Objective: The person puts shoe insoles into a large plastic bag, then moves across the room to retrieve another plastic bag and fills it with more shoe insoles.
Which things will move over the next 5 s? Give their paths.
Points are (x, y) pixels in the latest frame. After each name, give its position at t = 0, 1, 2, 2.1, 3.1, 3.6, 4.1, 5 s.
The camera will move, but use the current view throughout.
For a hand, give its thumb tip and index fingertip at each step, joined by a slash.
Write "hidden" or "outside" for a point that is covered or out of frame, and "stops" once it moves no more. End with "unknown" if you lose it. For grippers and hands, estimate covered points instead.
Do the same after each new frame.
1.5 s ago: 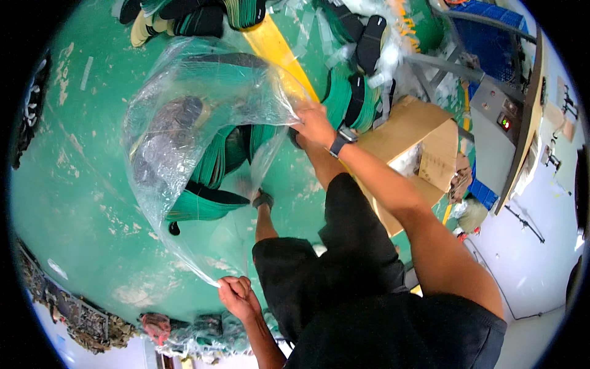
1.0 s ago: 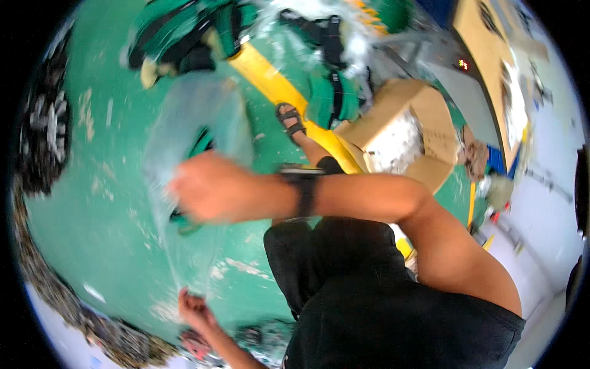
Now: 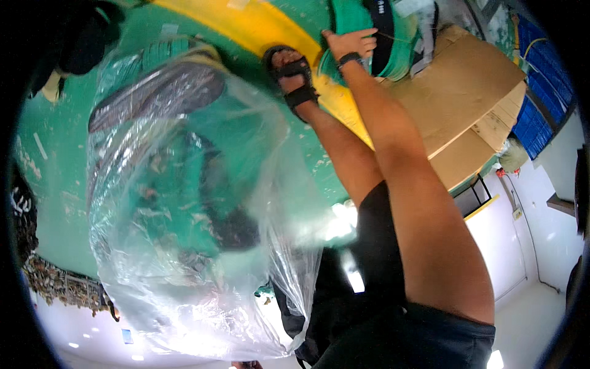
large clear plastic bag: (198, 208) (208, 304) (200, 182) (198, 180) (213, 205) (220, 287) (217, 305) (207, 182)
bundle of green and black insoles: (371, 35) (248, 330) hidden hidden hidden hidden hidden hidden
bundle of green and black insoles: hidden (343, 349) (383, 34) (381, 26) (415, 136) (264, 302) (220, 292) hidden
bundle of green and black insoles: hidden hidden hidden hidden hidden (446, 169) (446, 169) (407, 37)
left hand: (239, 354)/(243, 352) (250, 343)/(256, 332) (258, 344)/(251, 335) (257, 344)/(251, 334) (253, 341)/(259, 327) (248, 341)/(252, 325) (256, 334)/(263, 327) (251, 337)/(246, 329)
right hand: (325, 30)/(379, 31) (255, 335)/(244, 311) (365, 47)/(389, 39) (354, 43)/(385, 33) (422, 159)/(420, 121) (277, 317)/(274, 291) (306, 301)/(312, 276) (416, 22)/(427, 26)

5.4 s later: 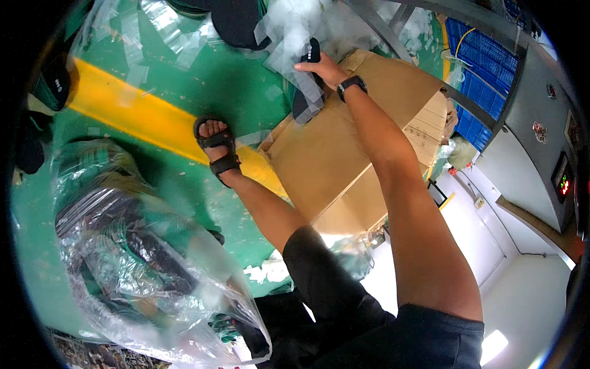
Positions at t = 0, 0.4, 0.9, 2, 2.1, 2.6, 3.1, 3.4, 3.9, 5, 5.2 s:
large clear plastic bag: (147, 258) (145, 260) (150, 255) outside outside (147, 350) outside outside (129, 254) (121, 281) (130, 341)
bundle of green and black insoles: (307, 81) (271, 93) (267, 111) (144, 343) (143, 341) (143, 341) hidden hidden hidden hidden hidden
bundle of green and black insoles: (240, 20) (240, 20) (240, 20) (240, 20) (240, 20) (240, 20) (240, 20) (240, 20) (240, 20) (176, 79) (119, 319)
bundle of green and black insoles: outside outside outside outside outside outside outside outside outside (200, 8) (200, 8)
left hand: outside outside outside/(208, 366) outside outside outside/(211, 368) outside outside outside outside outside
right hand: (298, 69)/(302, 59) (261, 87)/(285, 64) (273, 131)/(277, 111) outside outside outside/(245, 364) unknown

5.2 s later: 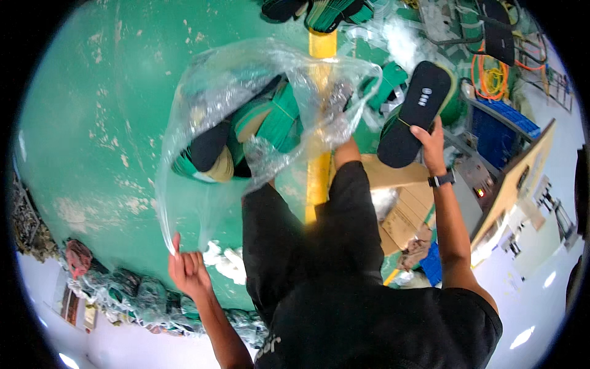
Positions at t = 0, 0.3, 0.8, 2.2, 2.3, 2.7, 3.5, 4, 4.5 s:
large clear plastic bag: (249, 120) (231, 136) (247, 134) (242, 125) (241, 129) (244, 119) (196, 151) (224, 153) (241, 111)
bundle of green and black insoles: (415, 114) (310, 192) (275, 125) hidden hidden hidden hidden hidden hidden
bundle of green and black insoles: (387, 87) (387, 87) (387, 87) (390, 84) (387, 86) (448, 80) (269, 126) stops
left hand: (173, 253)/(175, 234) (171, 243)/(174, 223) (165, 249)/(167, 231) (168, 204)/(170, 202) (157, 210)/(163, 210) (162, 254)/(173, 247) (160, 246)/(167, 239) (162, 248)/(167, 245) (126, 210)/(126, 202)
right hand: (412, 128)/(420, 109) (325, 202)/(314, 180) (347, 118)/(373, 119) (377, 77)/(398, 87) (380, 79)/(391, 82) (444, 114)/(426, 83) (260, 176)/(257, 148) (318, 164)/(321, 179) (383, 62)/(381, 67)

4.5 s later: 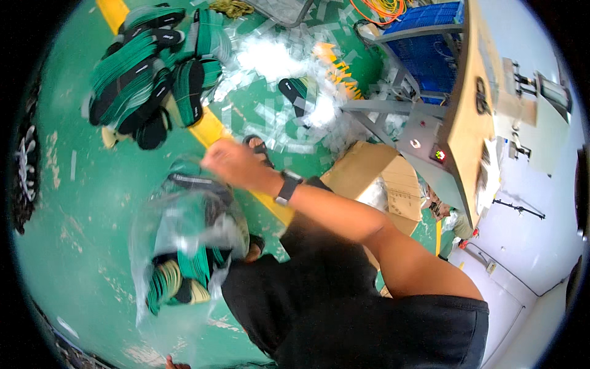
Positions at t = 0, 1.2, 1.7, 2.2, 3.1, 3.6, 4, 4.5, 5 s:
large clear plastic bag: (189, 244) (195, 245) (190, 264) (183, 317) (198, 300) (200, 278) (201, 276) (200, 294) (193, 297)
bundle of green and black insoles: (299, 96) (288, 121) (325, 170) (248, 340) (199, 293) stops
clump of translucent plastic strips: hidden (292, 146) (342, 210) (286, 348) (391, 256) hidden hidden hidden hidden
clump of translucent plastic strips: hidden hidden hidden hidden (229, 295) (231, 281) (319, 297) hidden hidden
left hand: (171, 359)/(169, 354) (185, 344)/(178, 344) (199, 365)/(197, 358) (207, 366)/(207, 360) (205, 365)/(207, 361) (205, 368)/(207, 361) (204, 367)/(204, 361) (207, 362)/(208, 359) (238, 355)/(245, 355)
right hand: (213, 163)/(220, 162) (290, 131)/(307, 115) (331, 176)/(345, 162) (263, 343)/(256, 323) (363, 254)/(392, 235) (222, 275)/(224, 261) (316, 277)/(314, 274) (219, 304)/(219, 293) (268, 331)/(277, 329)

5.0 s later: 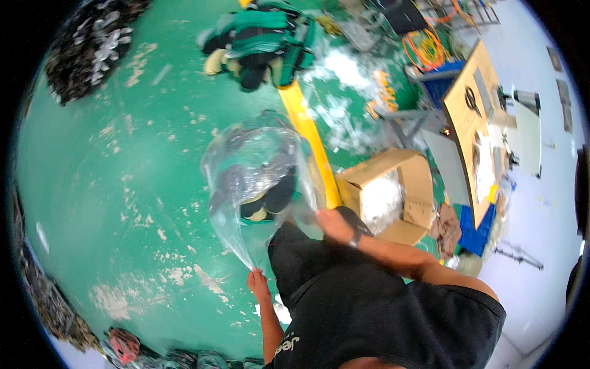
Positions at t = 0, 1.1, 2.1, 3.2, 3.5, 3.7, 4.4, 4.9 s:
large clear plastic bag: (258, 175) (219, 126) (212, 127) (179, 133) (191, 124) (200, 119) (228, 145) (205, 131)
bundle of green and black insoles: hidden (250, 10) (256, 40) (194, 178) (211, 192) stops
bundle of green and black insoles: hidden hidden hidden (258, 53) (258, 53) (258, 53) (263, 65) (252, 52)
left hand: (253, 271)/(259, 275) (146, 210)/(150, 210) (143, 194)/(145, 197) (149, 216)/(153, 207) (143, 208)/(147, 202) (137, 198)/(141, 193) (142, 208)/(149, 211) (146, 204)/(151, 201)
right hand: (317, 214)/(321, 221) (258, 28)/(261, 30) (259, 38)/(265, 38) (205, 182)/(182, 171) (261, 187)/(261, 185) (233, 142)/(233, 146) (273, 68)/(265, 53) (254, 56)/(255, 37)

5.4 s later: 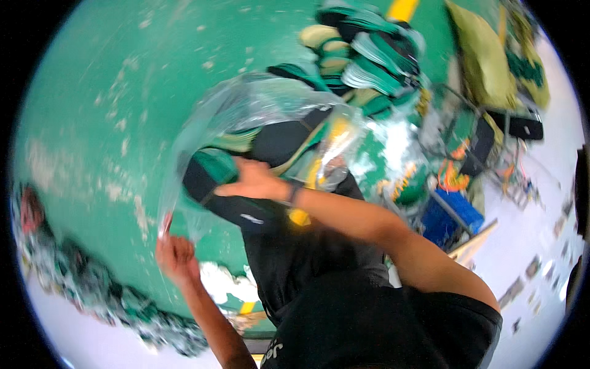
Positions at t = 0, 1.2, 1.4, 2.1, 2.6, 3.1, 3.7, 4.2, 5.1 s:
large clear plastic bag: (258, 143) (267, 157) (269, 152) (270, 166) (273, 160) (265, 157) (283, 170) (321, 148) (265, 156)
bundle of green and black insoles: (226, 189) (234, 178) (234, 178) (234, 178) (234, 178) (234, 178) (234, 178) (234, 178) hidden
bundle of green and black insoles: (297, 76) (304, 74) (338, 77) (302, 207) (325, 168) (352, 179) (352, 179) (352, 179) hidden
left hand: (163, 234)/(165, 215) (158, 255)/(166, 258) (159, 253)/(168, 250) (168, 235)/(175, 219) (162, 237)/(170, 225) (149, 243)/(156, 232) (196, 261)/(199, 265) (160, 240)/(168, 235) (190, 254)/(187, 249)
right hand: (227, 191)/(244, 163) (306, 87)/(324, 77) (338, 88)/(345, 83) (302, 222)/(292, 205) (314, 179)/(301, 178) (320, 204)/(334, 195) (352, 230)/(346, 243) (404, 161)/(393, 174) (380, 61)/(392, 44)

